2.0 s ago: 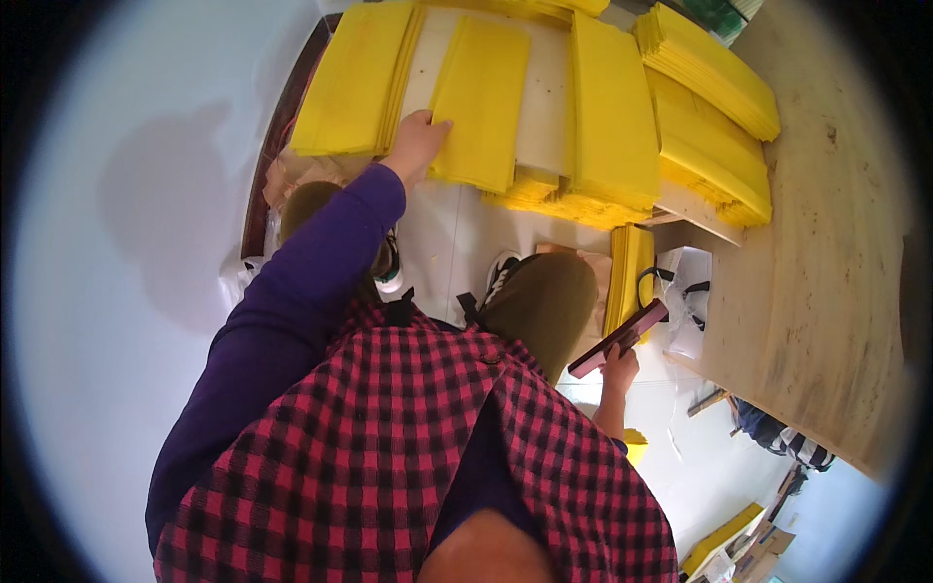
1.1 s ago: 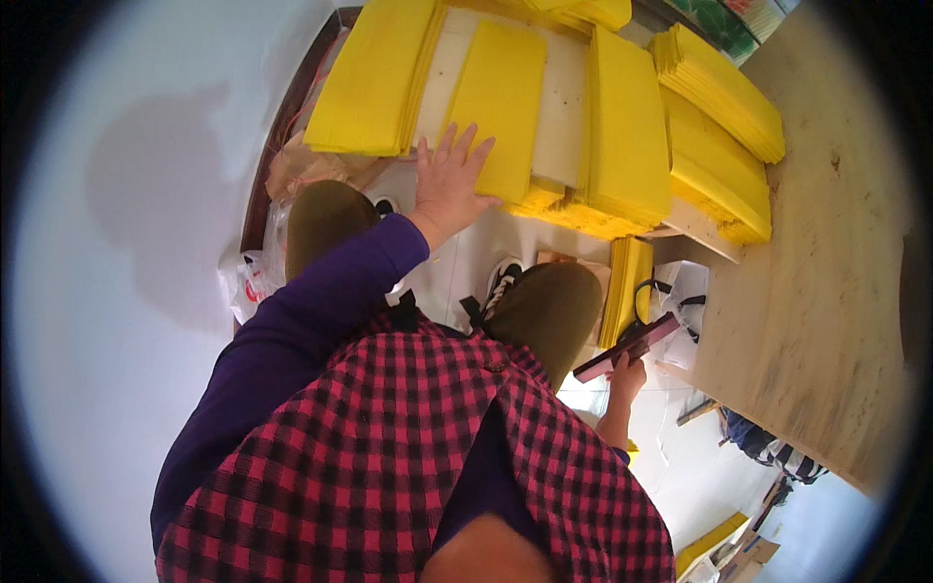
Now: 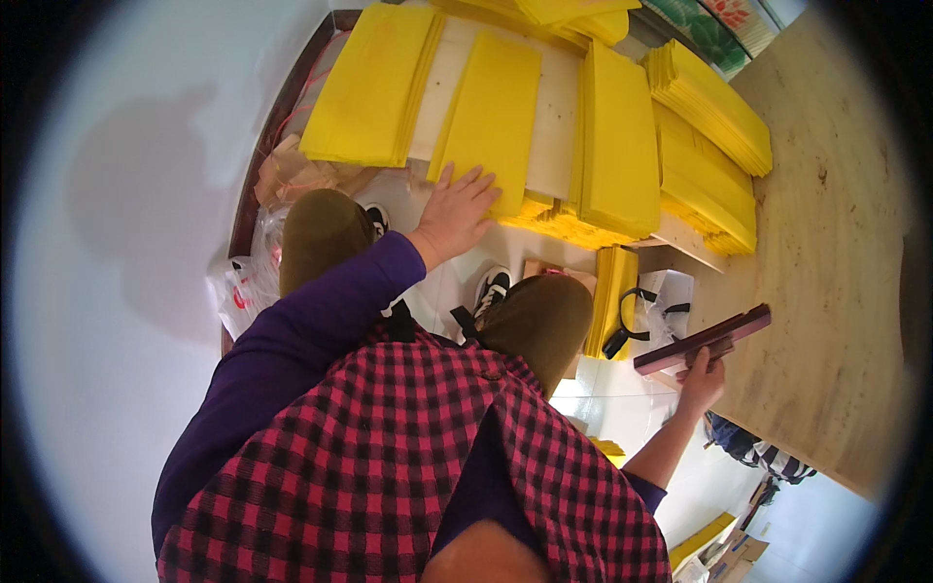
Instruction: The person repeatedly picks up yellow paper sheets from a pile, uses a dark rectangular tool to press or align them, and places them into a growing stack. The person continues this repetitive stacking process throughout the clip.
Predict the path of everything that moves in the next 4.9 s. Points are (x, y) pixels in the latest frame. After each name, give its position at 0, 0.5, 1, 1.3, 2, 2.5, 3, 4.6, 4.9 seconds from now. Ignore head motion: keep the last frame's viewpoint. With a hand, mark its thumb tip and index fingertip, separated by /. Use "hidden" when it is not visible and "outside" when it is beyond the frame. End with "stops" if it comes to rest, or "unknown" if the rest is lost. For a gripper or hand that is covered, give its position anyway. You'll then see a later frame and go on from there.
long dark red wooden stamp: (704, 340) (695, 186) (523, 119) (520, 118) (510, 120) (511, 122) (574, 129) (635, 213) (655, 217)
folded yellow paper sheet: (490, 124) (490, 124) (490, 124) (490, 124) (490, 124) (490, 124) (490, 124) (506, 124) (573, 29)
left hand: (487, 221)/(497, 190) (449, 183)/(447, 158) (456, 186)/(447, 161) (457, 187)/(447, 160) (459, 188)/(448, 160) (459, 184)/(450, 160) (457, 177)/(447, 158) (472, 131)/(485, 113) (528, 24)/(539, 10)
right hand: (706, 346)/(700, 356) (708, 197)/(705, 212) (527, 103)/(543, 124) (522, 102)/(537, 121) (508, 105)/(525, 125) (510, 104)/(523, 122) (589, 122)/(590, 146) (643, 224)/(635, 229) (663, 234)/(656, 229)

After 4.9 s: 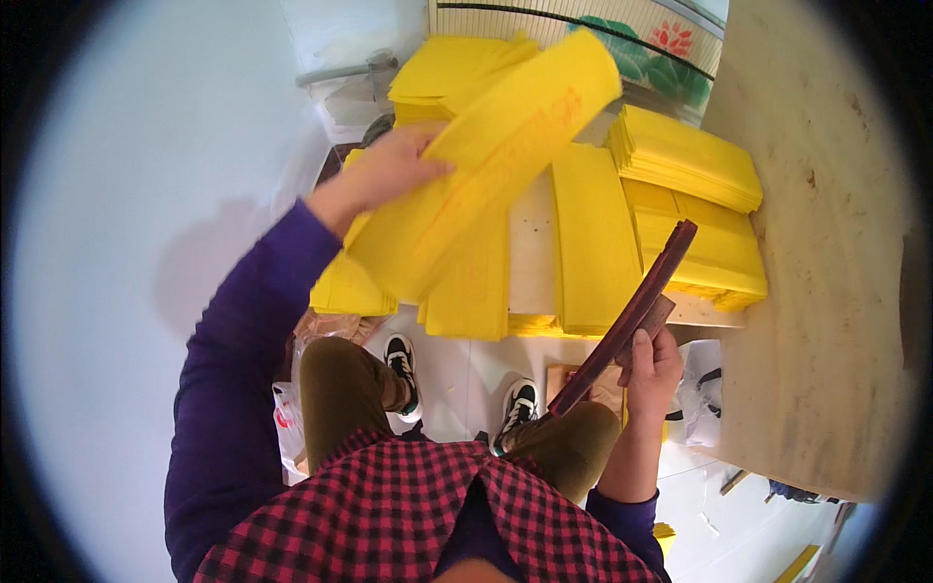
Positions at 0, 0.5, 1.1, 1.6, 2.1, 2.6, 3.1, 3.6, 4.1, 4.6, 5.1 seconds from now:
long dark red wooden stamp: (628, 318) (661, 295) (679, 308) (683, 327) (676, 325) (635, 309) (536, 287) (495, 249) (487, 249) (488, 250) (520, 250)
folded yellow paper sheet: (488, 160) (502, 96) (487, 126) stops
folded yellow paper sheet: (596, 233) (596, 233) (596, 233) (603, 243) (528, 245) (470, 261) (467, 256) (455, 248) stops
left hand: (453, 167)/(464, 144) (499, 70)/(503, 66) (560, 222)/(548, 225) (586, 234)/(583, 233) (507, 236)/(511, 227) (453, 264)/(455, 255) (451, 264)/(435, 240) (447, 289)/(439, 258) (452, 296)/(446, 264) stops
right hand: (638, 333)/(632, 329) (667, 309)/(657, 309) (689, 317)/(679, 316) (694, 333)/(683, 332) (690, 333)/(679, 332) (650, 315)/(640, 317) (543, 281)/(556, 297) (492, 235)/(513, 243) (481, 237)/(501, 243) (482, 236)/(503, 243) (524, 243)/(542, 261)

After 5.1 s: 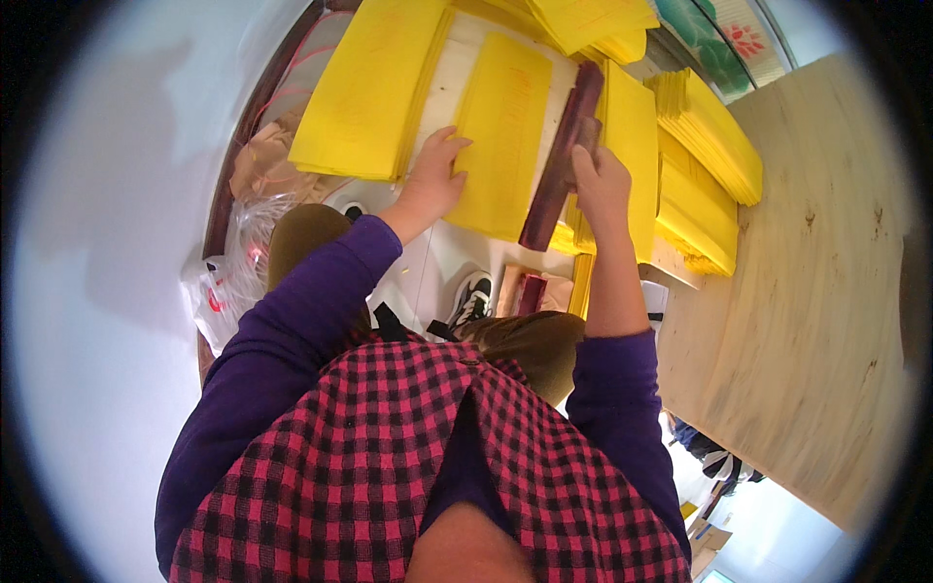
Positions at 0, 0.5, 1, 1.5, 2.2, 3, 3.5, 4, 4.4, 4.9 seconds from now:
long dark red wooden stamp: (564, 153) (672, 248) (670, 271) (662, 263) (603, 224) (519, 143) (656, 161) (610, 340) (539, 332) (512, 319)
folded yellow paper sheet: (631, 138) (631, 138) (626, 168) (578, 145) (494, 138) (490, 143) (497, 144) (490, 160) (478, 147) (453, 135)
left hand: (458, 173)/(466, 141) (584, 182)/(578, 165) (616, 182)/(608, 178) (549, 156)/(555, 139) (456, 169)/(456, 165) (460, 197)/(465, 206) (461, 199)/(465, 208) (453, 198)/(453, 199) (434, 200)/(438, 195) (420, 195)/(418, 188)
right hand: (575, 149)/(581, 171) (686, 252)/(673, 254) (683, 278)/(668, 278) (677, 270)/(662, 270) (615, 224)/(607, 236) (524, 125)/(536, 138) (653, 175)/(668, 189) (608, 348)/(611, 354) (538, 338)/(545, 344) (515, 323)/(513, 327)

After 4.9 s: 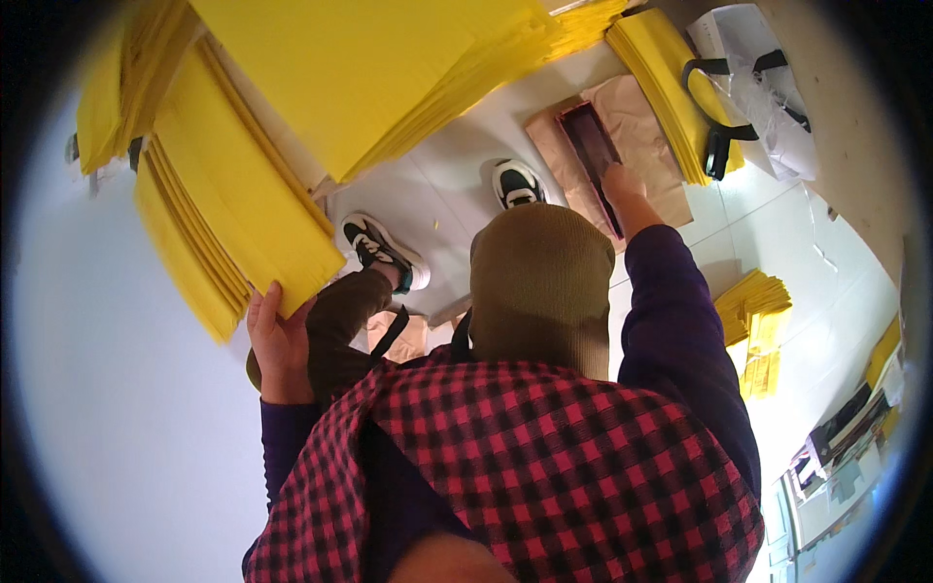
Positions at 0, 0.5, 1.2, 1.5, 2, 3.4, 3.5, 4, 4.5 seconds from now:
long dark red wooden stamp: (602, 168) (599, 165) (604, 165) (654, 178) (806, 50) (274, 126) (270, 129) (239, 161) (330, 174)
folded yellow paper sheet: (248, 189) (243, 188) (249, 177) (246, 169) stops
left hand: (270, 284)/(274, 267) (267, 293)/(271, 272) (275, 287)/(280, 267) (283, 276)/(294, 257) (307, 258)/(322, 242) (325, 242)/(343, 227) (321, 242)/(339, 226) (300, 258)/(316, 237) (296, 235)/(306, 214)
right hand: (607, 172)/(612, 175) (607, 175)/(611, 173) (614, 175)/(617, 174) (655, 195)/(671, 195) (814, 245)/(828, 203) (248, 129)/(282, 103) (246, 131)/(278, 111) (213, 164)/(266, 136) (314, 180)/(390, 175)

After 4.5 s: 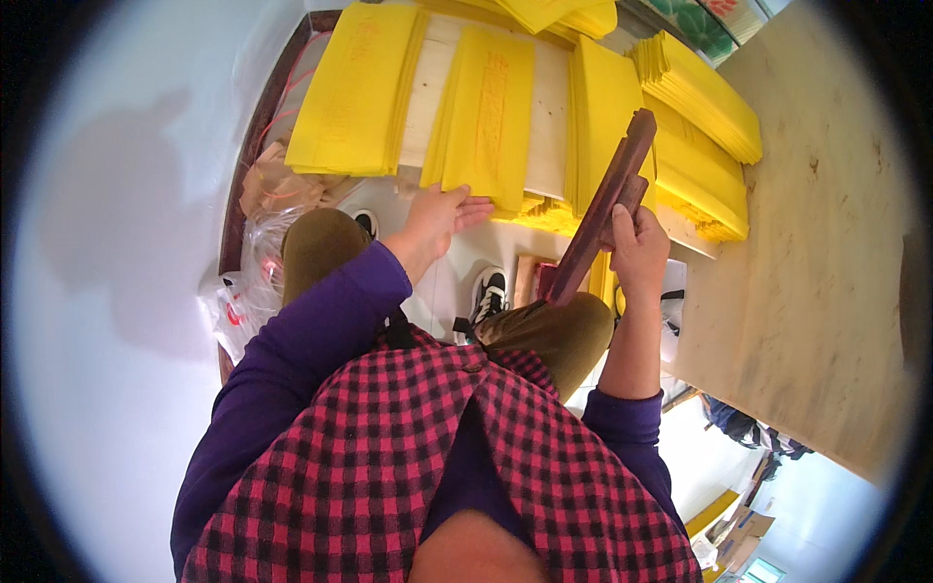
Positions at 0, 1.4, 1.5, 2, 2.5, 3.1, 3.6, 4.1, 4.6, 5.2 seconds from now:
long dark red wooden stamp: (606, 207) (625, 229) (627, 230) (651, 234) (662, 228) (677, 247) (681, 256) (674, 244) (649, 214) (649, 311)
folded yellow paper sheet: (487, 121) (483, 144) (498, 131) outside outside outside outside hidden hidden hidden
folded yellow paper sheet: (604, 109) (604, 109) (604, 109) (604, 109) (604, 109) (623, 141) (616, 135) (504, 125) (484, 133) (487, 141)
left hand: (467, 186)/(472, 184) (447, 144)/(464, 124) (464, 127)/(480, 97) outside outside (593, 135)/(581, 140) (585, 135)/(584, 128) (470, 136)/(476, 124) (449, 152)/(452, 147) (430, 187)/(436, 191)
right hand: (616, 207)/(618, 226) (636, 237)/(629, 242) (637, 237)/(631, 242) (662, 242)/(653, 243) (671, 239)/(662, 239) (688, 255)/(678, 252) (691, 263)/(681, 261) (686, 253)/(676, 252) (661, 222)/(653, 227) (651, 321)/(652, 328)

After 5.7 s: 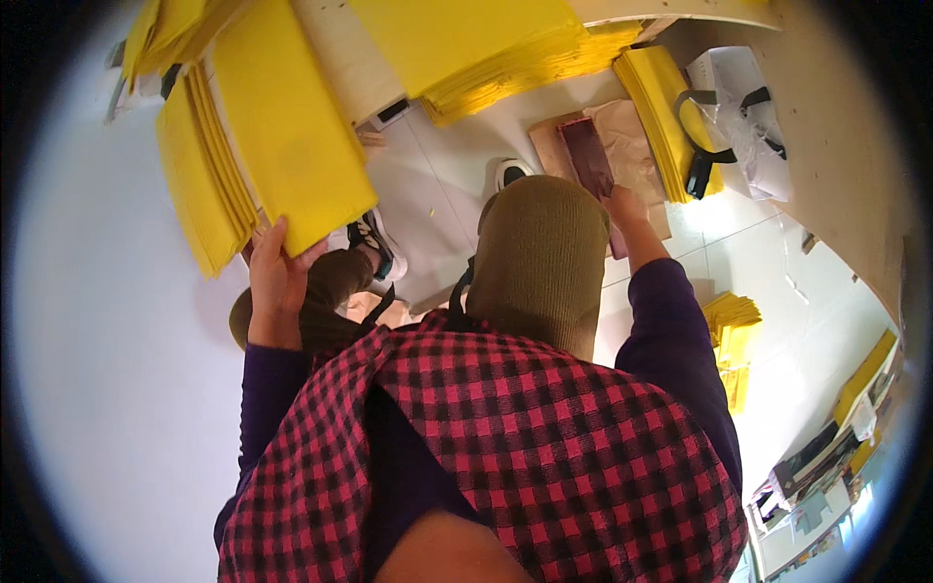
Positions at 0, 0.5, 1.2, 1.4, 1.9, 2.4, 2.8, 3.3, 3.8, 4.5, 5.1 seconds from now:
long dark red wooden stamp: (598, 182) (588, 178) (706, 196) (788, 179) (295, 89) (299, 88) (298, 89) (321, 83) (299, 64) (419, 107) (646, 106)
folded yellow paper sheet: (289, 124) (279, 129) (289, 120) (273, 118) (287, 109) (292, 112) (292, 112) (292, 112) (292, 112) (295, 99) (211, 159)
left hand: (279, 218)/(291, 202) (266, 228)/(280, 217) (290, 217)/(310, 202) (301, 215)/(324, 203) (330, 197)/(350, 188) (338, 193)/(358, 186) (341, 191)/(359, 184) (343, 193)/(360, 186) (330, 197)/(347, 184) (298, 142)/(313, 128) (204, 203)/(222, 144)
right hand: (604, 195)/(615, 197) (591, 187)/(594, 190) (702, 205)/(708, 208) (796, 199)/(783, 204) (267, 82)/(326, 60) (276, 79)/(314, 68) (276, 79)/(314, 70) (298, 77)/(334, 66) (275, 55)/(324, 46) (418, 94)/(458, 113) (693, 119)/(673, 125)

